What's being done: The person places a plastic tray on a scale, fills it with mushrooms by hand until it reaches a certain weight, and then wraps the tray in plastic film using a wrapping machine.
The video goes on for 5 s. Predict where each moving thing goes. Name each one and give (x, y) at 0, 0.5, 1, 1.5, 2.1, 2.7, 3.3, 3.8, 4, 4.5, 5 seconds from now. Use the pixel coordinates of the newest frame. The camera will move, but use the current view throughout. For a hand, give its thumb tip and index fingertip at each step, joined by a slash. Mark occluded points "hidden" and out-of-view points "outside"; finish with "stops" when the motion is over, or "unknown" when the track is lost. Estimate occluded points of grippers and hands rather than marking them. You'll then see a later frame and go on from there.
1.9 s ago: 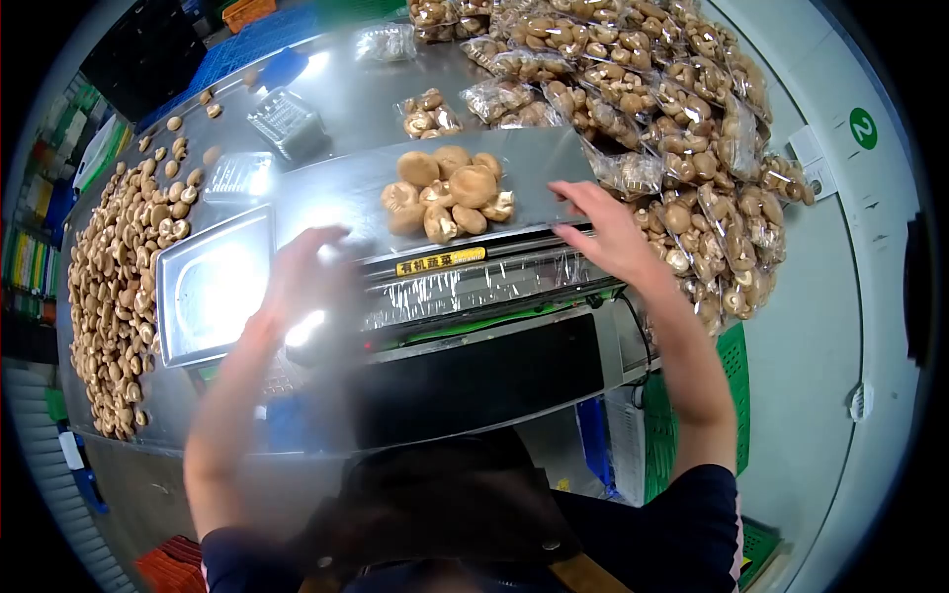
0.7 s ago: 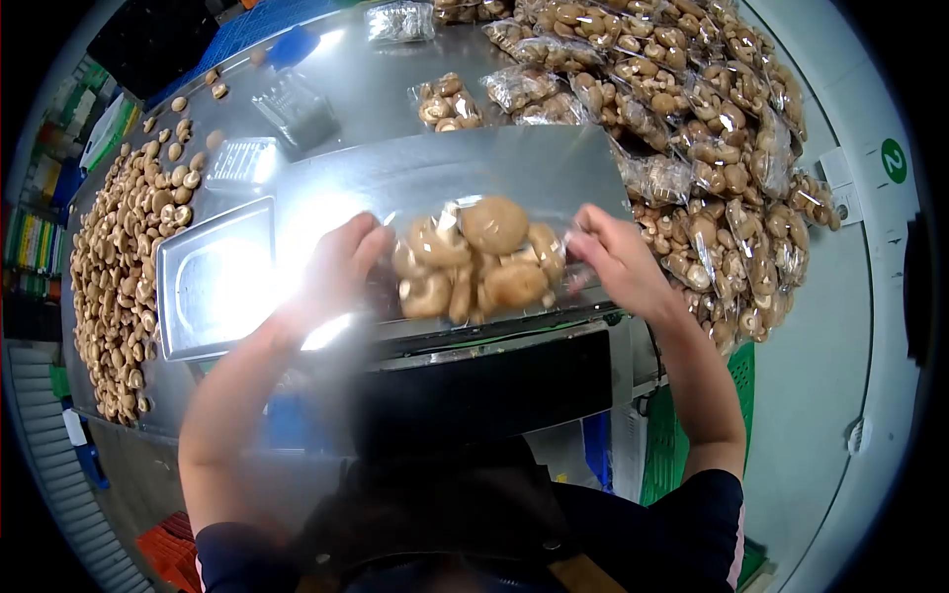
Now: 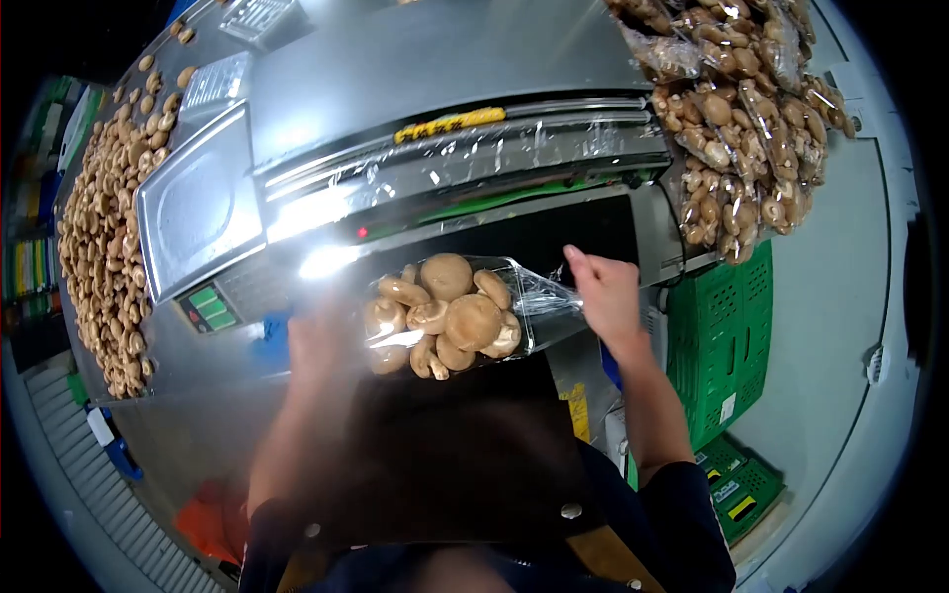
clear plastic tray of mushrooms: (442, 316) (412, 381) (397, 537) (434, 498) (689, 14) hidden hidden hidden hidden hidden hidden
clear plastic tray of mushrooms: hidden hidden hidden hidden hidden hidden (203, 99) (200, 104) (200, 101) (136, 344) (165, 302)
left hand: (333, 293)/(337, 334) (368, 378)/(376, 379) (377, 520)/(381, 463) (465, 389)/(478, 371) (406, 351)/(419, 343) (272, 369)/(276, 349) (153, 361)/(154, 356) (157, 336)/(159, 328) (153, 340)/(154, 332) (118, 356)/(123, 354) (146, 325)/(150, 319)
right hand: (569, 251)/(580, 280) (456, 357)/(466, 365) (347, 482)/(341, 472) (476, 475)/(456, 435) (693, 98)/(660, 98) (198, 118)/(206, 114) (209, 110)/(207, 66) (211, 119)/(198, 77) (211, 108)/(197, 73) (119, 316)/(120, 299) (168, 298)/(175, 278)

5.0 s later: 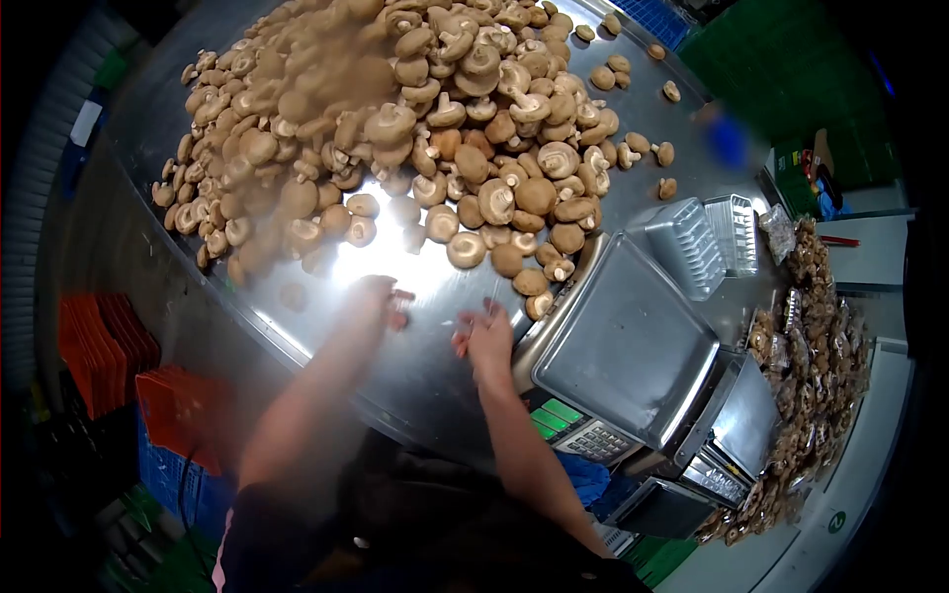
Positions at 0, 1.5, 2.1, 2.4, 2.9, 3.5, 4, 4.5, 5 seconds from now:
clear plastic tray of mushrooms: (437, 294) (607, 345) (612, 367) (612, 367) (612, 367) (617, 372) (626, 382) (625, 374) (752, 448)
large shiitake mushroom: hidden (664, 369) (669, 400) (584, 459) hidden hidden hidden hidden hidden
shiitake mushroom: hidden (557, 336) (579, 362) hidden hidden hidden hidden hidden hidden
left hand: (388, 286)/(395, 282) (557, 376)/(556, 345) (576, 389)/(570, 343) (529, 448)/(553, 417) (413, 368)/(397, 330) (592, 367)/(609, 341) (612, 380)/(623, 350) (572, 375)/(582, 340) (728, 451)/(740, 424)
right hand: (474, 318)/(489, 299) (641, 389)/(654, 370) (653, 414)/(685, 392) (569, 473)/(608, 450) (690, 391)/(715, 372) (670, 391)/(682, 358) (662, 397)/(684, 363) (651, 419)/(681, 388) (748, 474)/(773, 454)

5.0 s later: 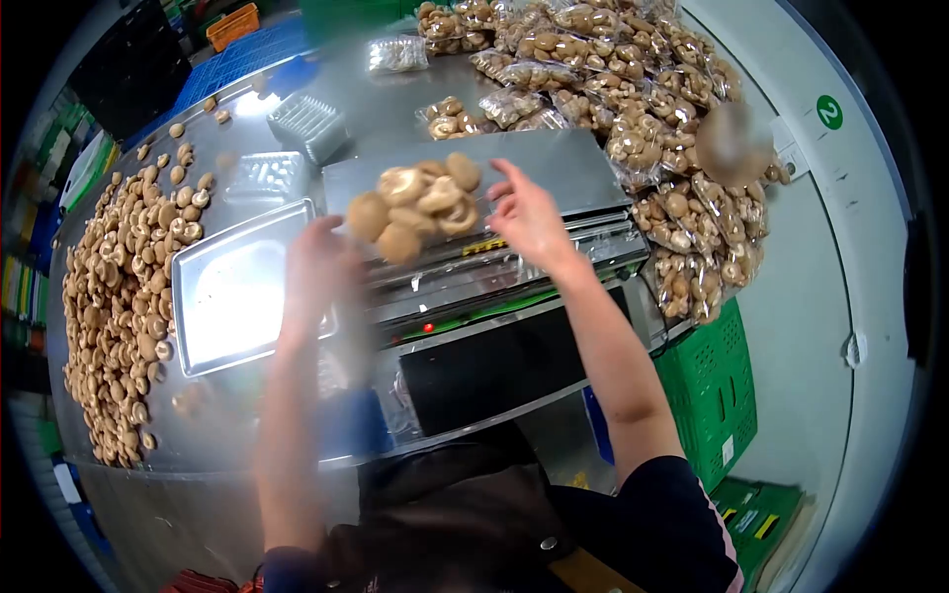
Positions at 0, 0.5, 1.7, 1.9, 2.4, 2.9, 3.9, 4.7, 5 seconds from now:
clear plastic tray of mushrooms: (417, 206) (505, 180) (540, 228) (558, 317) (520, 378) (514, 455) (550, 372) hidden hidden
left hand: (352, 255)/(342, 221) (436, 235)/(430, 200) (477, 212)/(458, 224) (490, 290)/(481, 312) (403, 365)/(414, 388) (494, 440)/(491, 444) (486, 432)/(496, 430) (158, 436)/(133, 434) (155, 383)/(135, 384)
right hand: (494, 221)/(494, 165) (582, 208)/(578, 163) (600, 183)/(603, 202) (613, 265)/(612, 287) (607, 317)/(615, 338) (520, 424)/(514, 443) (611, 310)/(597, 346) (248, 315)/(264, 333) (217, 234)/(222, 208)

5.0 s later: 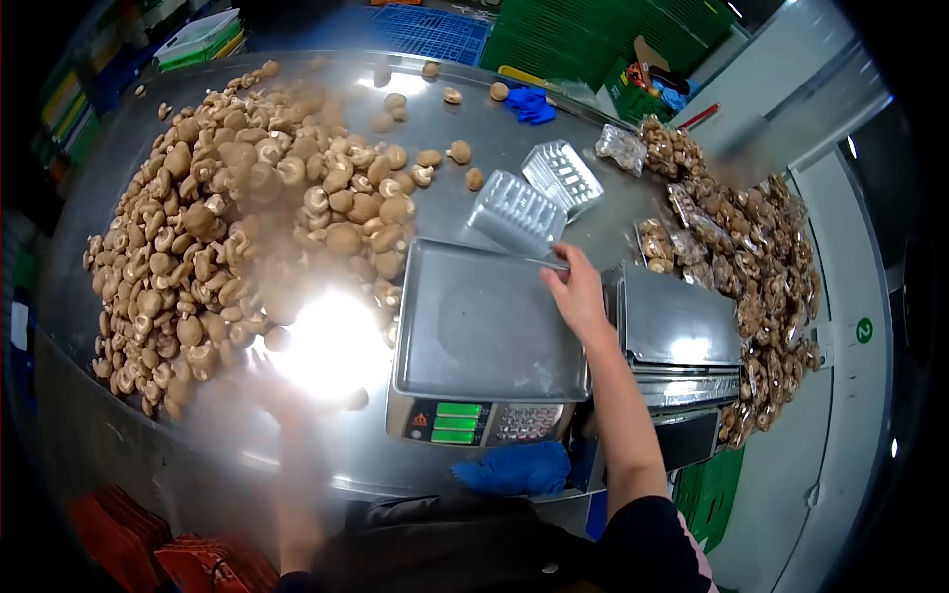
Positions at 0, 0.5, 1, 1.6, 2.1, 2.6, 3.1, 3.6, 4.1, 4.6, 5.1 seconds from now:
clear plastic tray of mushrooms: (519, 212) (502, 208) (501, 210) (314, 428) (287, 326) (285, 308) (387, 333) (495, 348) (508, 351) (502, 345) (494, 347)
shiitake mushroom: hidden hidden hidden hidden hidden (313, 280) (432, 310) (533, 332) (539, 337) (544, 336) (430, 325)
large shiitake mushroom: hidden hidden hidden hidden hidden (324, 303) (444, 340) (534, 362) (545, 367) (545, 362) (538, 335)
left hand: (283, 358)/(247, 347) (365, 413)/(367, 388) (286, 344)/(268, 322) (272, 439)/(279, 436) (258, 334)/(257, 324) (258, 340)/(250, 324) (339, 373)/(337, 357) (442, 373)/(433, 357) (500, 339)/(491, 306) (532, 340)/(539, 328) (428, 340)/(417, 317)
right hand: (544, 272)/(556, 248) (531, 243)/(540, 192) (532, 239)/(543, 198) (347, 402)/(350, 365) (330, 315)/(327, 306) (324, 304)/(326, 284) (463, 342)/(452, 318) (557, 366)/(555, 347) (544, 387)/(567, 350) (542, 382)/(564, 348) (555, 364)/(551, 327)

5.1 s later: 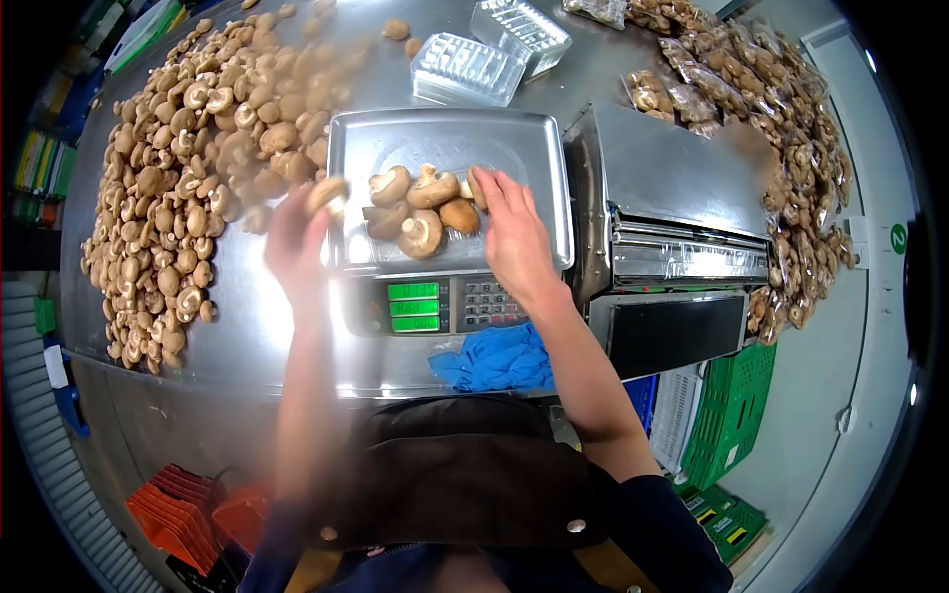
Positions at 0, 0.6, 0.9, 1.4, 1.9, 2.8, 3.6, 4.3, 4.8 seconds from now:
clear plastic tray of mushrooms: (424, 209) (424, 209) (428, 210) (621, 211) (723, 192) (753, 199) (716, 318) (623, 407) (702, 451)
shiitake mushroom: (326, 194) (281, 301) (271, 332) stops
large shiitake mushroom: (479, 188) (478, 188) (480, 189) (662, 198) (745, 193) (769, 200) (736, 308) (659, 398) hidden
left hand: (322, 210)/(310, 188) (268, 294)/(249, 274) (371, 243)/(360, 212) (552, 243)/(534, 204) (691, 201)/(683, 176) (742, 112)/(725, 98) (672, 334)/(658, 311) (568, 397)/(567, 405) (730, 406)/(707, 408)
right hand: (503, 221)/(483, 172) (526, 222)/(533, 188) (509, 227)/(504, 189) (666, 232)/(665, 200) (742, 221)/(741, 197) (812, 178)/(806, 165) (732, 307)/(733, 299) (645, 382)/(640, 385) (639, 432)/(615, 426)

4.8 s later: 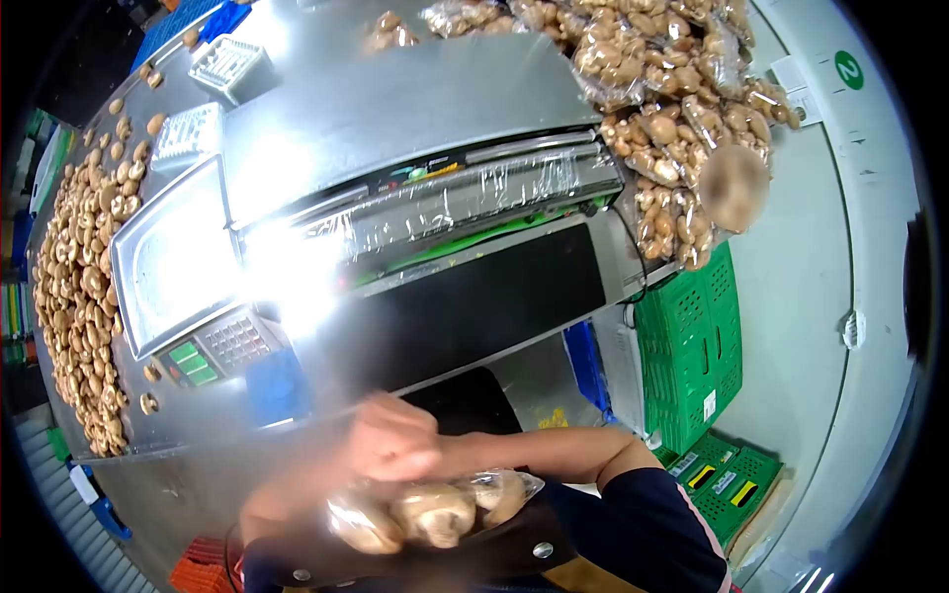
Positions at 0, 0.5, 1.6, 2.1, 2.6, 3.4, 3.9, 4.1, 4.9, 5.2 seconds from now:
clear plastic tray of mushrooms: (433, 511) (420, 486) hidden hidden hidden hidden hidden hidden hidden hidden
clear plastic tray of mushrooms: hidden hidden (94, 217) (162, 161) (151, 162) (124, 176) (120, 414) (137, 426) (107, 381) (99, 387)
left hand: (432, 456)/(397, 455) (478, 418)/(481, 416) (156, 391)/(134, 384) (98, 369)/(84, 365) (118, 361)/(98, 360) (95, 395)/(88, 387) (126, 438)/(129, 433) (145, 451)/(142, 440) (110, 404)/(107, 396) (107, 417)/(103, 407)
right hand: (373, 469)/(358, 458) (497, 459)/(449, 431) (124, 258)/(134, 248) (182, 140)/(175, 105) (177, 172)/(175, 120) (139, 140)/(136, 128) (124, 388)/(124, 367) (144, 410)/(147, 395) (115, 354)/(115, 344) (107, 359)/(107, 347)

